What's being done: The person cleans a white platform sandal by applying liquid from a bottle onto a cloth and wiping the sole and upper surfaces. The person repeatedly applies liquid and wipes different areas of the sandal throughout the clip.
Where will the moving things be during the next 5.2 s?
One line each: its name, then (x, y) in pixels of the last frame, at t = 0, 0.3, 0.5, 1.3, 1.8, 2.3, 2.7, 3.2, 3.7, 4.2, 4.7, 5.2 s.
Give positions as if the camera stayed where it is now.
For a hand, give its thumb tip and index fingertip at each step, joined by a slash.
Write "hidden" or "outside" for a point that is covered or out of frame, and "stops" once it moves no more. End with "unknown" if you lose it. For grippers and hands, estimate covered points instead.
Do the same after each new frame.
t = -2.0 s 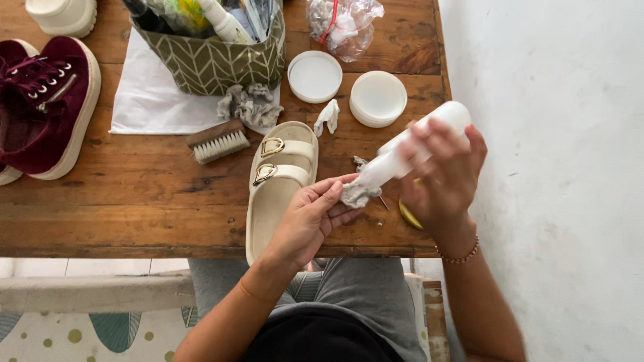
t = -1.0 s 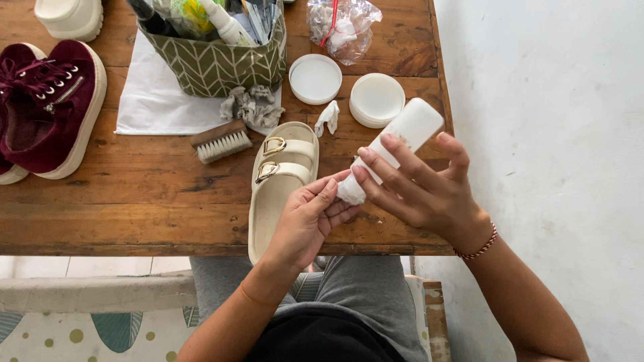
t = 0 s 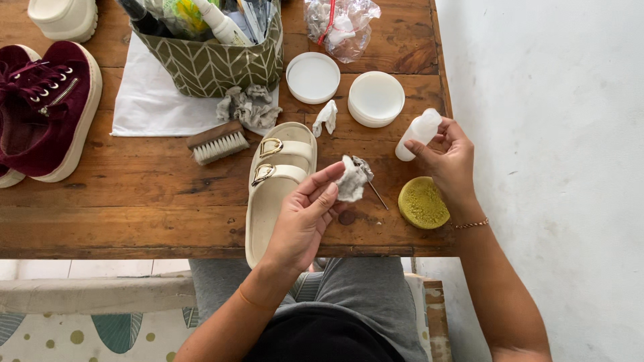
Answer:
white platform sandal with gold buckles: (280, 192) (280, 192) (280, 192) (280, 192) (283, 197) (267, 168) (260, 179) (273, 187) (280, 190) (282, 181) (295, 180) (306, 182)
small soiled white cloth: (350, 180) (355, 179) (360, 185) (369, 196) (395, 197) (374, 188) (331, 167) (312, 149) (304, 140) (296, 137) (325, 116) (333, 139)
left hand: (335, 185)/(339, 165) (342, 189)/(339, 162) (349, 193)/(343, 161) (350, 201)/(336, 187) (266, 272)/(266, 248) (240, 134)/(226, 126) (224, 140)/(257, 109) (156, 174)/(284, 135) (170, 258)/(277, 133) (182, 244)/(221, 96) (281, 125)/(304, 100) (290, 98)/(324, 109)
right hand: (404, 144)/(430, 118) (389, 172)/(426, 142) (361, 200)/(363, 171) (383, 194)/(374, 191) (408, 205)/(405, 199) (377, 201)/(378, 193) (331, 180)/(333, 171) (319, 168)/(313, 156) (307, 164)/(300, 154) (309, 156)/(300, 150) (339, 126)/(330, 120) (388, 139)/(344, 155)

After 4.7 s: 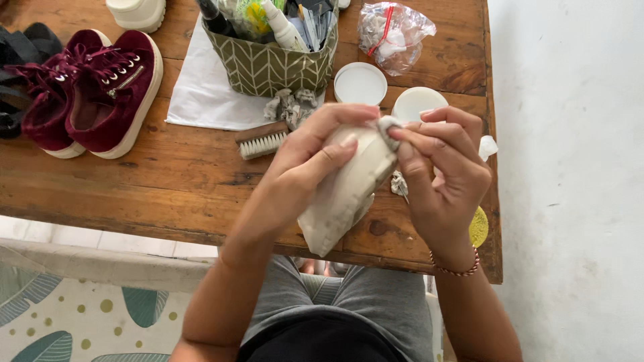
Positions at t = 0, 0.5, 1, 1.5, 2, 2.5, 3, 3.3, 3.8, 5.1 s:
white platform sandal with gold buckles: (345, 187) (353, 190) (349, 184) (349, 175) (340, 191) (316, 192) (307, 187) (312, 186) (317, 191) (312, 192)
small soiled white cloth: (389, 130) (390, 152) (365, 153) (331, 205) (333, 174) (357, 176) (341, 183) (327, 192) (354, 213) (361, 199)
left hand: (352, 136)/(374, 112) (360, 110)/(388, 122) (359, 96)/(387, 113) (343, 98)/(378, 99) (337, 130)/(367, 143) (310, 142)/(339, 159) (294, 146)/(319, 161) (299, 150)/(324, 166) (293, 150)/(320, 167) (283, 147)/(308, 160)
right hand: (403, 140)/(393, 133) (447, 158)/(399, 168) (394, 175)/(368, 173) (366, 179)/(357, 173) (372, 206)/(346, 180) (366, 204)/(356, 186) (358, 214)/(340, 200) (351, 215)/(331, 206) (366, 237)/(355, 225) (367, 209)/(370, 199)

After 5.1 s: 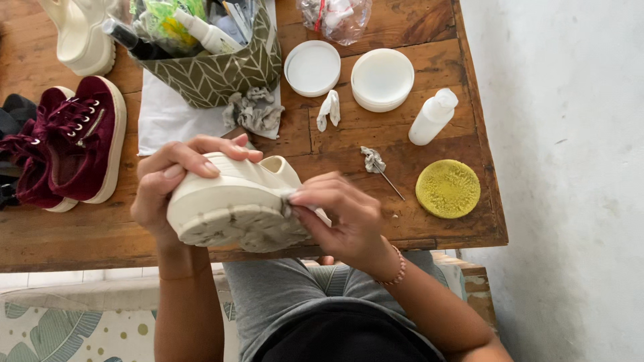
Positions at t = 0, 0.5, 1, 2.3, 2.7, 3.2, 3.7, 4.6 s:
white platform sandal with gold buckles: (245, 204) (236, 203) (238, 208) (253, 205) (251, 200) (244, 194) (244, 192) (250, 189)
small soiled white cloth: (289, 202) (359, 206) (347, 214) (263, 188) (252, 207) (256, 179) (248, 188) (278, 204)
left hand: (176, 174)/(212, 179) (153, 174)/(179, 182) (157, 178)/(188, 185) (197, 151)/(233, 139) (202, 148)/(239, 140) (197, 138)/(230, 128) (194, 137)/(225, 126) (199, 133)/(233, 117)
right hand: (298, 211)/(299, 200) (358, 214)/(358, 213) (350, 220)/(355, 210) (279, 209)/(277, 194) (263, 224)/(252, 223) (264, 198)/(264, 187) (260, 211)/(257, 203) (288, 220)/(289, 210)

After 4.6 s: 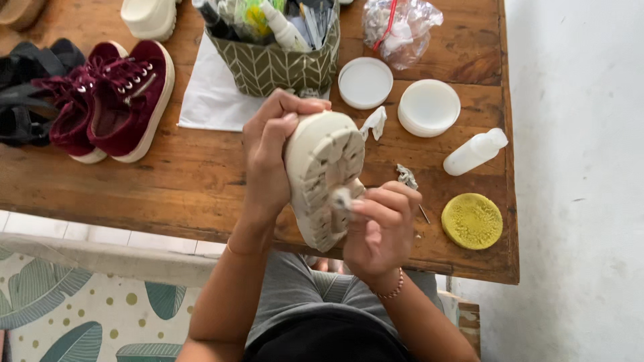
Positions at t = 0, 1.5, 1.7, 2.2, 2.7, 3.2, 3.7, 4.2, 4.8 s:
white platform sandal with gold buckles: (323, 179) (317, 176) (314, 174) (313, 174) (321, 173) (308, 173) (306, 171) (313, 168) (319, 172)
small soiled white cloth: (343, 199) (310, 188) (310, 204) (307, 215) (318, 222) (309, 211) (318, 194) (319, 200) (315, 211)
left hand: (296, 118)/(323, 111) (288, 116)/(319, 108) (282, 116)/(313, 110) (280, 115)/(311, 108) (292, 113)/(322, 107) (270, 120)/(299, 112) (271, 114)/(296, 111) (279, 115)/(306, 110) (286, 117)/(311, 114)
right hand: (353, 215)/(350, 206) (323, 190)/(312, 190) (322, 207)/(307, 201) (325, 215)/(309, 214) (331, 212)/(318, 217) (313, 200)/(311, 208) (319, 190)/(318, 194) (323, 193)/(319, 199) (321, 201)/(318, 207)

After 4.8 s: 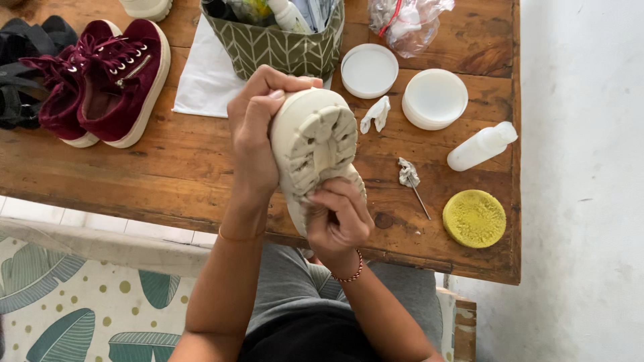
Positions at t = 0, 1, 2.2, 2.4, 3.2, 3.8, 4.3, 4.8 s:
white platform sandal with gold buckles: (315, 159) (311, 177) (319, 185) (312, 178) (299, 183) (308, 186) (309, 179) (292, 223)
small soiled white cloth: (310, 200) (346, 124) (358, 157) (352, 164) (332, 139) (343, 142) (396, 141) (334, 200)
left hand: (280, 97)/(308, 95) (281, 131)/(303, 123) (302, 130)/(334, 126) (291, 131)/(325, 122) (270, 135)/(306, 124) (279, 134)/(315, 124) (264, 143)/(296, 124) (307, 306)/(263, 188)
right hand: (317, 190)/(313, 197) (340, 148)/(341, 143) (353, 168)/(343, 171) (340, 180)/(336, 180) (328, 168)/(318, 161) (343, 161)/(336, 163) (416, 142)/(414, 133) (331, 204)/(328, 187)

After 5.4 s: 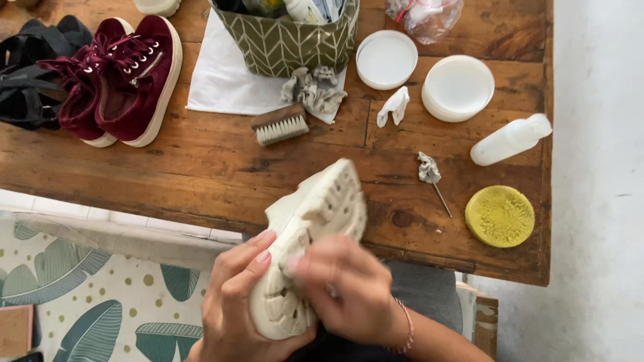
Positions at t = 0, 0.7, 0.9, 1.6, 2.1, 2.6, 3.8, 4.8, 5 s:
white platform sandal with gold buckles: (307, 236) (351, 221) (353, 219) (350, 218) (352, 217) (356, 212) (347, 205) (356, 205) (356, 205)
small soiled white cloth: (293, 266) (359, 228) (355, 229) (348, 220) (363, 236) (306, 273) (437, 210) (435, 256) (431, 240)
left hand: (326, 314)/(267, 259) (353, 290)/(317, 247) (353, 289)/(315, 245) (346, 286)/(313, 245) (346, 284)/(315, 241) (337, 271)/(308, 223) (320, 279)/(347, 277) (415, 264)/(427, 243) (414, 250)/(429, 221)
right hand: (315, 260)/(303, 254) (347, 225)/(351, 221) (345, 232)/(344, 227) (343, 219)/(342, 219) (355, 240)/(353, 230) (318, 281)/(312, 271) (450, 221)/(449, 207) (462, 256)/(474, 240) (452, 258)/(452, 226)

